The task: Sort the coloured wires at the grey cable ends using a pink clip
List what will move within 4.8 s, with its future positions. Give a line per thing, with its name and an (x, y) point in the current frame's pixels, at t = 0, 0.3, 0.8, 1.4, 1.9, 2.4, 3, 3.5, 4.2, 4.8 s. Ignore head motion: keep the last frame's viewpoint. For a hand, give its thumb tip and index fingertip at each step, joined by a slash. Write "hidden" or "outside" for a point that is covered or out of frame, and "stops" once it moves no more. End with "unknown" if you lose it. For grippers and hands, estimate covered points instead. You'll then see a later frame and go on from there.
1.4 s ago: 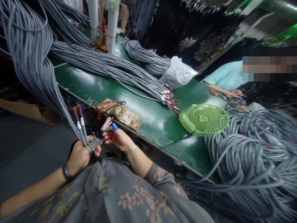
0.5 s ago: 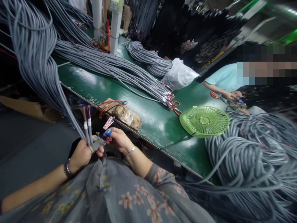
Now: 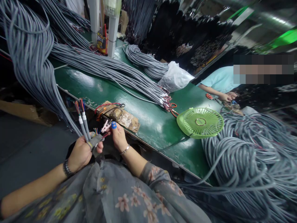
bunch of grey cables with coloured wire ends: (87, 134) (89, 135) (87, 139) (84, 142) (81, 140) (81, 140) (81, 140) (84, 141) (88, 141) (85, 132)
left hand: (106, 138)/(100, 140) (107, 138)/(101, 141) (104, 143)/(98, 148) (101, 145)/(96, 149) (100, 143)/(94, 147) (99, 142)/(92, 148) (99, 142)/(92, 148) (101, 146)/(95, 151) (104, 150)/(99, 156) (104, 137)/(98, 139)
right hand: (109, 120)/(106, 129) (108, 114)/(103, 124) (111, 136)/(103, 139) (96, 140)/(102, 142) (95, 138)/(99, 139) (92, 139)/(99, 140) (95, 140)/(101, 141) (98, 136)/(102, 135) (96, 135)/(98, 134) (109, 119)/(107, 127)

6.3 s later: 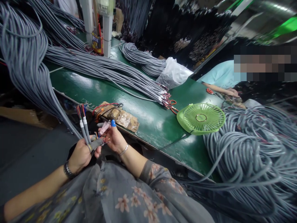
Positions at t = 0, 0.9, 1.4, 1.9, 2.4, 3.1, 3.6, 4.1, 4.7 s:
bunch of grey cables with coloured wire ends: (86, 136) (85, 137) (80, 139) (82, 136) (79, 140) (82, 136) (80, 140) (80, 137) (81, 140)
left hand: (107, 140)/(99, 147) (105, 140)/(98, 144) (101, 141)/(95, 144) (102, 139)/(96, 143) (99, 142)/(93, 146) (101, 138)/(96, 142) (102, 140)/(95, 146) (100, 137)/(93, 142) (99, 141)/(94, 146)
right hand: (109, 115)/(100, 127) (106, 118)/(101, 125) (107, 118)/(102, 126) (107, 117)/(101, 124) (109, 118)/(102, 127) (106, 117)/(101, 124) (111, 117)/(103, 127) (106, 118)/(102, 125) (104, 124)/(100, 136)

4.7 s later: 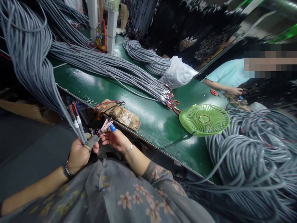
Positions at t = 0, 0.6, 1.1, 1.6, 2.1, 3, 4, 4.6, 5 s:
bunch of grey cables with coloured wire ends: (82, 136) (90, 145) (38, 147) (37, 157) (52, 137) (81, 151) (89, 142) (87, 141) (83, 140)
left hand: (100, 138)/(95, 143) (103, 150)/(99, 152) (62, 148)/(53, 148) (63, 158)/(56, 161) (68, 143)/(59, 144) (102, 152)/(96, 153) (102, 147)/(99, 151) (101, 144)/(99, 149) (99, 143)/(96, 144)
right hand: (105, 121)/(101, 133) (96, 142)/(100, 143) (98, 138)/(101, 142) (88, 149)/(93, 151) (103, 143)/(109, 145) (103, 155)/(105, 149) (94, 140)/(99, 140) (97, 140)/(102, 140) (99, 136)/(104, 138)

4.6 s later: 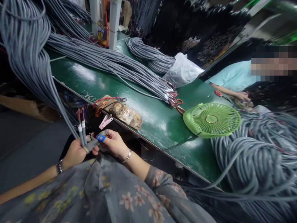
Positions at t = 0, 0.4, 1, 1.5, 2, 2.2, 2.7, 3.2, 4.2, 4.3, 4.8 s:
bunch of grey cables with coloured wire ends: (84, 139) (79, 137) (72, 133) (81, 129) (78, 131) (77, 132) (77, 130) (77, 132) (83, 152) (83, 150) (86, 152)
left hand: (99, 143)/(97, 148) (97, 141)/(93, 143) (97, 139)/(91, 140) (102, 135)/(96, 138) (101, 136)/(95, 140) (101, 136)/(94, 139) (98, 134)/(92, 136) (98, 135)/(93, 138) (98, 150)/(107, 145) (97, 148)/(104, 139) (101, 157)/(103, 149)
right hand: (94, 138)/(100, 138) (96, 134)/(102, 137) (110, 119)/(108, 128) (106, 110)/(103, 120) (112, 110)/(103, 123) (106, 113)/(102, 122) (105, 113)/(101, 119) (110, 113)/(104, 124) (94, 156)/(98, 152) (89, 162)/(95, 157) (99, 158)/(103, 150)

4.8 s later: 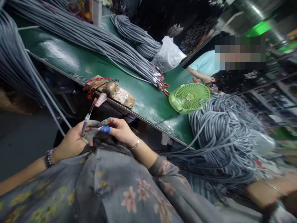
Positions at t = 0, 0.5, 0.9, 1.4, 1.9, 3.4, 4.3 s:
bunch of grey cables with coloured wire ends: (84, 130) (80, 132) (79, 122) (88, 124) (75, 120) (76, 122) (72, 120)
left hand: (99, 134)/(100, 128) (96, 137)/(92, 141) (98, 122)/(95, 131) (108, 128)/(96, 134) (95, 119)/(90, 126) (96, 121)/(90, 130) (93, 119)/(87, 127)
right hand: (99, 132)/(100, 128) (92, 128)/(98, 126) (92, 120)/(95, 121) (94, 123)/(99, 122) (91, 121)/(97, 124) (87, 115)/(93, 119) (91, 115)/(93, 118)

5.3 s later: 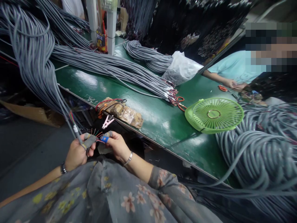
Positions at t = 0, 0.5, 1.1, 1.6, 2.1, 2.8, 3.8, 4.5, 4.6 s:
bunch of grey cables with coloured wire ends: (80, 139) (83, 131) (86, 131) (84, 134) (85, 132) (80, 135) (83, 139) stops
left hand: (98, 139)/(94, 143) (103, 134)/(99, 138) (102, 134)/(99, 141) (102, 137)/(97, 145) (104, 133)/(99, 140) (102, 135)/(95, 141) (102, 140)/(95, 148) (101, 141)/(96, 150) (101, 140)/(96, 147)
right hand: (98, 138)/(105, 139) (111, 113)/(106, 125) (110, 111)/(104, 121) (111, 113)/(103, 123) (107, 114)/(104, 121) (112, 113)/(104, 123) (105, 133)/(102, 137) (97, 139)/(103, 139) (101, 133)/(106, 136)

